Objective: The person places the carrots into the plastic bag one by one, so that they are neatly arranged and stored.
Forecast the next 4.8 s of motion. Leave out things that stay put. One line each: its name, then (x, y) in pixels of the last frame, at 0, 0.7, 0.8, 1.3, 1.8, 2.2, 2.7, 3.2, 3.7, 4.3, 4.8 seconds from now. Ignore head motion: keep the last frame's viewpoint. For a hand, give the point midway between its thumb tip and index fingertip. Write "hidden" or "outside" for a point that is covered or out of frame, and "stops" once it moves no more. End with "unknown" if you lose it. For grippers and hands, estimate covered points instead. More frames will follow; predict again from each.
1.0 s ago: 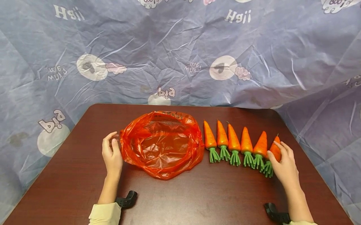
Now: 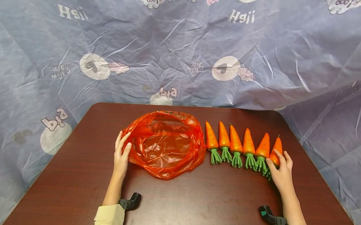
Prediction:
orange toy carrot with green top: (275, 154) (276, 155) (276, 155) (275, 157) (277, 155) (277, 153) (267, 150) (248, 150) (233, 152) (208, 157) (185, 161)
right hand: (276, 155) (280, 157) (280, 157) (280, 157) (280, 156) (280, 153) (269, 151) (252, 150) (235, 155) (210, 163) (186, 166)

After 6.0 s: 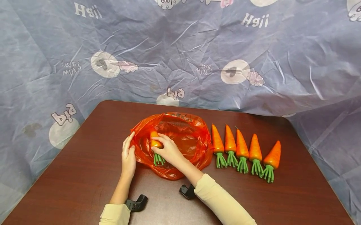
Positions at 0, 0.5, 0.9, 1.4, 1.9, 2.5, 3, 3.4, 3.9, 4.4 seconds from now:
orange toy carrot with green top: (156, 144) (154, 143) (152, 142) stops
right hand: (155, 143) (153, 143) (151, 143) (151, 140) (150, 139) (149, 140) (152, 138) (162, 137) (185, 135) (214, 138)

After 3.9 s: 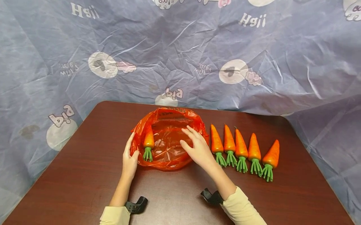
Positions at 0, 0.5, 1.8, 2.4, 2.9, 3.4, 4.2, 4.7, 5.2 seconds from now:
orange toy carrot with green top: (271, 158) (271, 158) (271, 158) (269, 158) (271, 158) (265, 151) (223, 154) (200, 156) (182, 153)
right hand: (185, 135) (213, 138) (269, 151) (268, 157) (272, 157) (267, 149) (223, 155) (200, 158) (181, 155)

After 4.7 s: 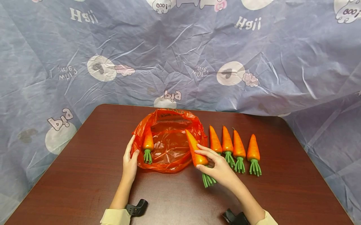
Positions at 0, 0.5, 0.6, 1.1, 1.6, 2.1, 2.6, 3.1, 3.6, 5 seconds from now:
orange toy carrot with green top: (199, 157) (181, 154) (177, 154) (167, 146) (162, 142) (159, 142) stops
right hand: (199, 159) (180, 156) (177, 155) (166, 146) (161, 141) unknown

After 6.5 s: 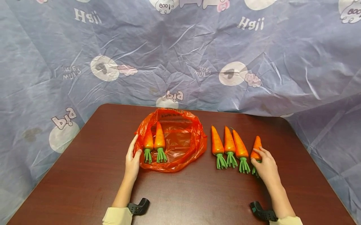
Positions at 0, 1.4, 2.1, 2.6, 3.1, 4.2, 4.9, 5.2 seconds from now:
orange toy carrot with green top: (257, 154) (240, 150) (213, 158) (189, 161) (180, 153) (170, 139) stops
right hand: (258, 154) (240, 152) (213, 162) (189, 166) (179, 157) (170, 139) stops

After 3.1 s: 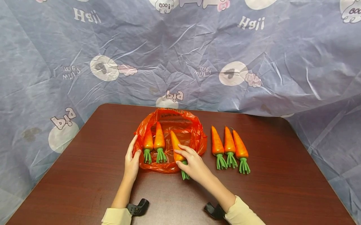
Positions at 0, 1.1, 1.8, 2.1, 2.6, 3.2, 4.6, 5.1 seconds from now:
orange toy carrot with green top: (179, 154) (170, 139) stops
right hand: (179, 157) (169, 139) (169, 140) (169, 140) (172, 139) (180, 139) (218, 142) (235, 142)

